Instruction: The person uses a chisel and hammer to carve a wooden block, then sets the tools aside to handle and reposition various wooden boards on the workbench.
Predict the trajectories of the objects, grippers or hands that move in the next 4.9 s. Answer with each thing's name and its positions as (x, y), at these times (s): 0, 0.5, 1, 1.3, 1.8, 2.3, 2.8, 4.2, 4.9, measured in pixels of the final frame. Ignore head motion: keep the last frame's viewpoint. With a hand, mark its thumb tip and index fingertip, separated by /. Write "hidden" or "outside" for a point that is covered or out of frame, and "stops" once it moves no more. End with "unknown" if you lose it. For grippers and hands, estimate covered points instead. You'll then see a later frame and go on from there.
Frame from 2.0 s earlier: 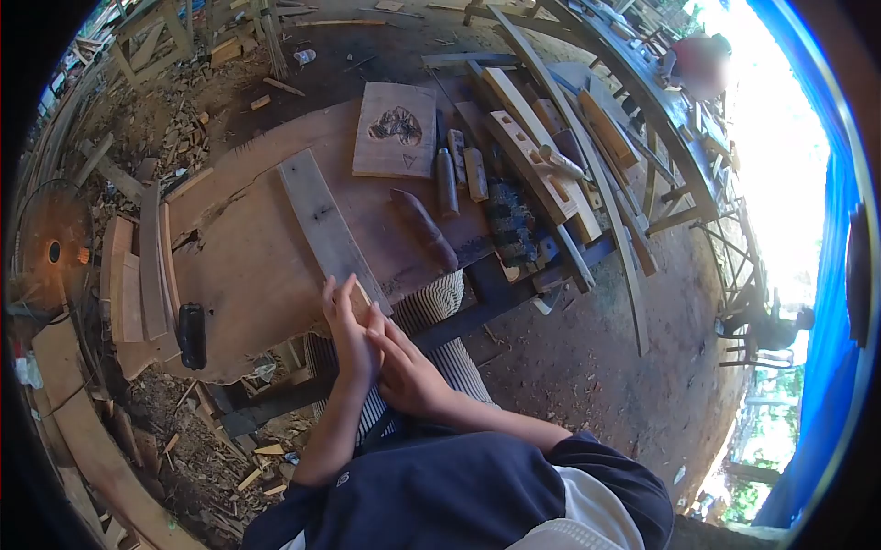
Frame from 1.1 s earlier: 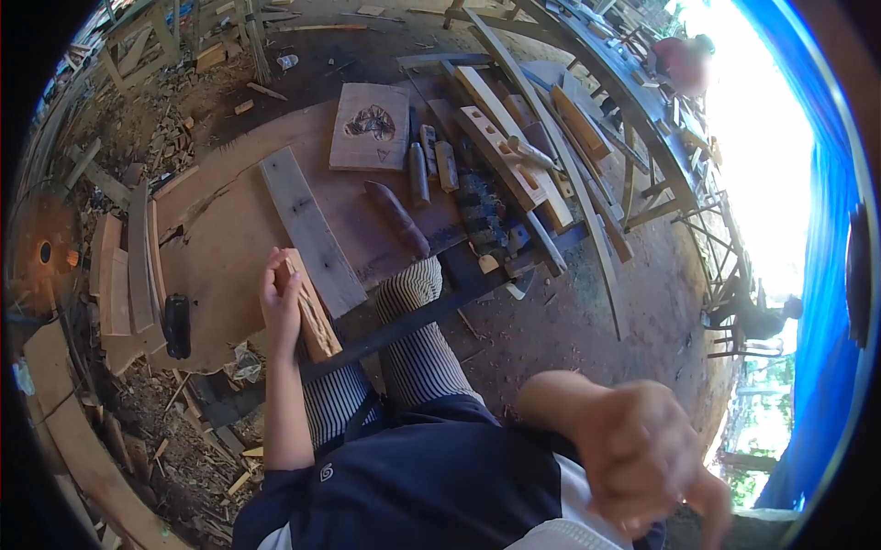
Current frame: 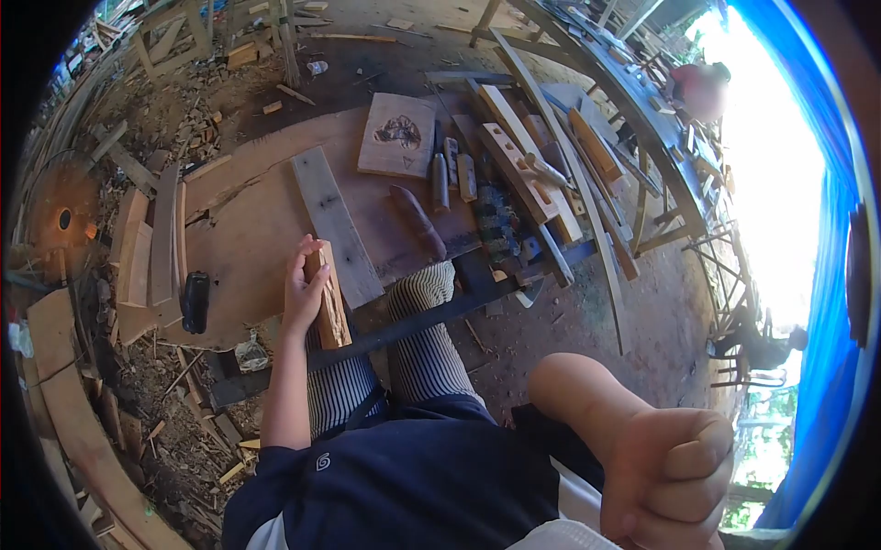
small wooden sanding block: (329, 297) (332, 297) (372, 306) (353, 260) (358, 268) (360, 271) (368, 299) (372, 304) (347, 238)
left hand: (325, 266)/(321, 246) (331, 267)/(325, 247) (370, 276)/(366, 256) (349, 234)/(346, 216) (351, 236)/(344, 223) (349, 237)/(347, 224) (364, 265)/(363, 246) (373, 277)/(354, 241) (342, 208)/(336, 186)

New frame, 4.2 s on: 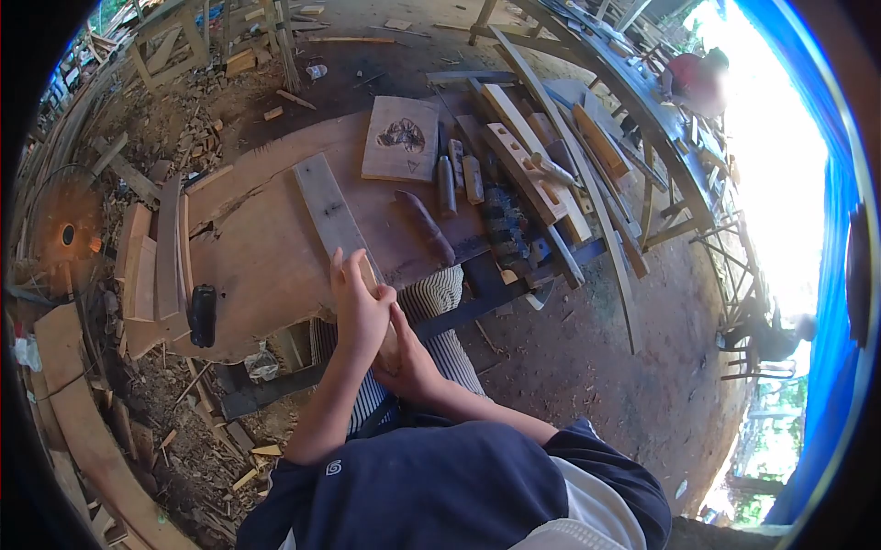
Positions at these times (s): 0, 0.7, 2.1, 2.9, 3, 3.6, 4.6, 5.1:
small wooden sanding block: (381, 313) (353, 247) (319, 178) (350, 249) (322, 183) (384, 319) (373, 299) (319, 202)
left hand: (381, 286)/(361, 251) (347, 216)/(340, 194) (324, 163)/(324, 149) (348, 221)/(345, 204) (325, 165)/(326, 151) (383, 290)/(380, 275) (371, 271)/(370, 254) (320, 178)/(317, 168)
right hand: (376, 370)/(396, 306) (350, 289)/(363, 224) (320, 218)/(334, 159) (352, 289)/(361, 224) (325, 221)/(340, 159) (382, 367)/(393, 307) (377, 341)/(382, 279) (322, 232)/(332, 173)

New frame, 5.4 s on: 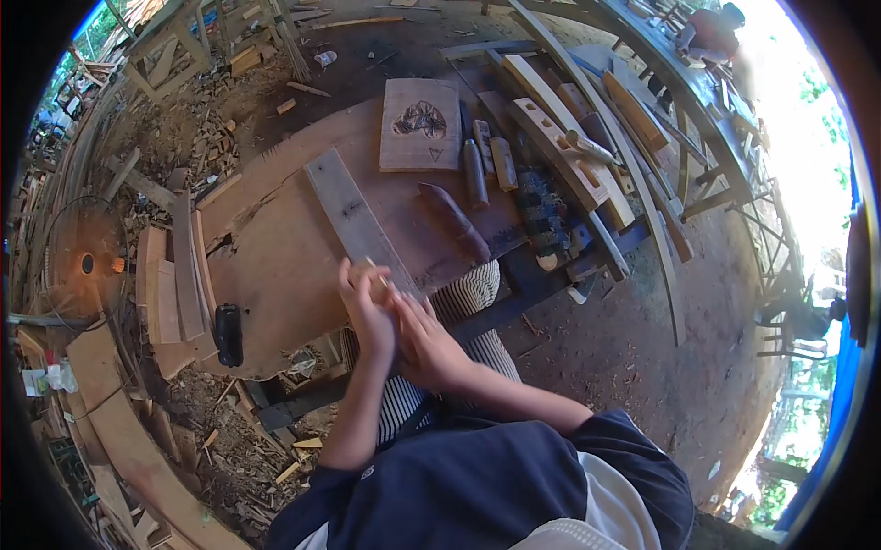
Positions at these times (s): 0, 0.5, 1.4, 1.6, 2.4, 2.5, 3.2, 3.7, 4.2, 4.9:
small wooden sanding block: (391, 313) (315, 163) (334, 186) (397, 297) (403, 316) (409, 325) (411, 335) (322, 178) (379, 272) (404, 314)
left hand: (385, 277)/(375, 264) (314, 139)/(309, 130) (321, 147)/(333, 148) (384, 249)/(390, 245) (388, 274)/(396, 265) (397, 288)/(402, 279) (406, 309)/(407, 294) (319, 151)/(323, 149) (363, 227)/(364, 220) (391, 274)/(389, 261)
right hand: (402, 356)/(398, 292) (322, 204)/(325, 143) (327, 221)/(334, 161) (391, 334)/(393, 273) (400, 351)/(396, 296) (407, 364)/(403, 312) (412, 372)/(415, 322) (319, 216)/(320, 154) (368, 308)/(371, 247) (392, 358)/(400, 291)

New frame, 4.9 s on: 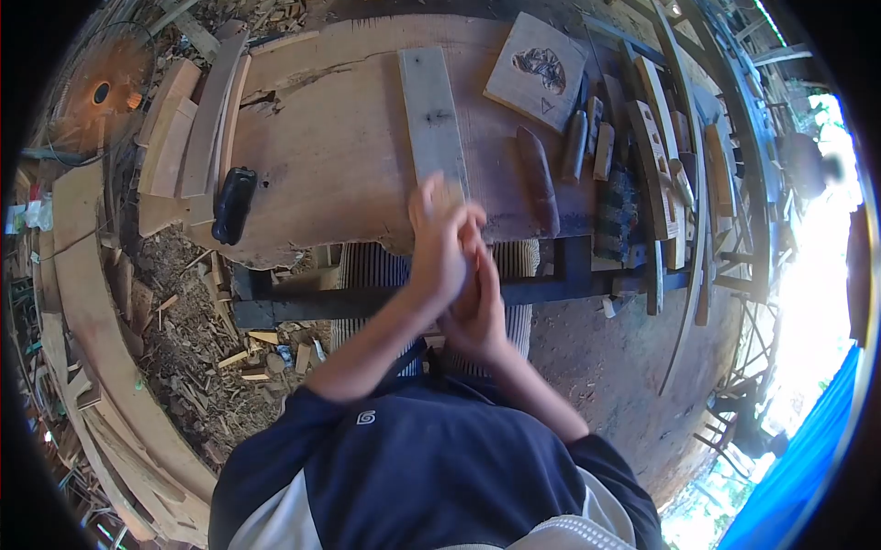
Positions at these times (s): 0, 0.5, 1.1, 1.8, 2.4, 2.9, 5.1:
small wooden sanding block: (464, 258) (446, 135) (431, 40) (428, 52) (454, 179) (460, 257) (451, 177)
left hand: (467, 208)/(469, 194) (444, 72)/(444, 68) (434, 21)/(435, 20) (434, 11)/(438, 16) (452, 135)/(464, 124) (458, 233)/(471, 215) (448, 113)/(456, 109)
right hand: (431, 303)/(469, 231) (429, 175)/(459, 109) (408, 83)/(450, 22) (409, 90)/(444, 29) (420, 204)/(447, 149) (431, 302)/(463, 243) (426, 205)/(464, 144)

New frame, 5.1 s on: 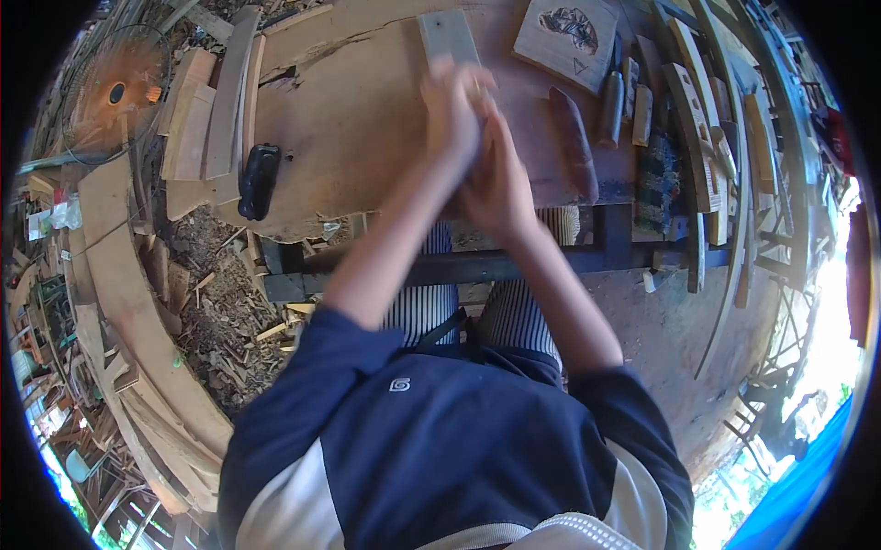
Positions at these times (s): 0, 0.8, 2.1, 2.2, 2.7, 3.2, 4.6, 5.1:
small wooden sanding block: (480, 140) (494, 228) (416, 280) (423, 277) (438, 328) (673, 247) (477, 264) (472, 120)
wide gray plank: (447, 44) (447, 44) (447, 44) (447, 44) (502, 124) (712, 146) (702, 135) (702, 135)
long pale wooden plank: (703, 110) (703, 110) (703, 110) (714, 113) (758, 207) (783, 428) (474, 121) (474, 121)
left hand: (473, 74)/(481, 69) (498, 179)/(491, 147) (451, 207)/(483, 238) (460, 204)/(486, 239) (503, 240)/(496, 242) (717, 215)/(716, 230) (488, 210)/(459, 172) (494, 55)/(466, 29)
right hand: (455, 170)/(492, 105) (472, 264)/(506, 207) (713, 215)/(726, 199) (715, 210)/(729, 194) (734, 319)/(741, 280) (693, 462)/(718, 443) (473, 322)/(499, 266) (470, 144)/(492, 85)

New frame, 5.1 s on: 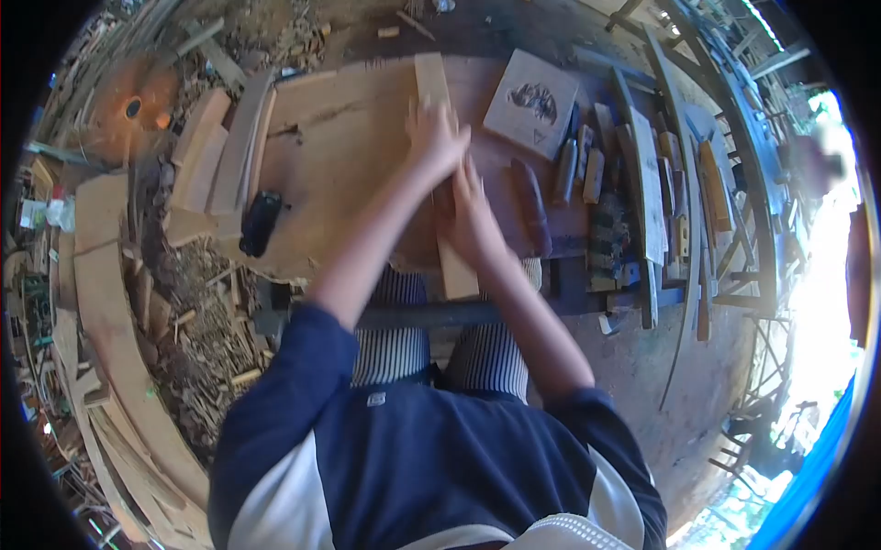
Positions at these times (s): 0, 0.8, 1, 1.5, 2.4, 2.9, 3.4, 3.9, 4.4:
small wooden sanding block: (445, 186) (445, 179) (427, 111) (449, 221) (440, 128) (457, 296) (431, 131) (443, 196) (434, 159)
left hand: (466, 130)/(445, 106) (459, 116)/(436, 93) (443, 75)/(426, 51) (463, 155)/(439, 121) (453, 84)/(434, 59) (473, 227)/(450, 186) (452, 86)/(432, 58) (460, 146)/(436, 113) (455, 106)/(437, 79)
right hand: (441, 206)/(462, 156) (433, 200)/(457, 147) (417, 137)/(443, 96) (438, 241)/(463, 183) (430, 150)/(455, 104) (439, 308)/(475, 260) (419, 151)/(452, 105) (436, 221)/(464, 166) (435, 186)/(465, 141)

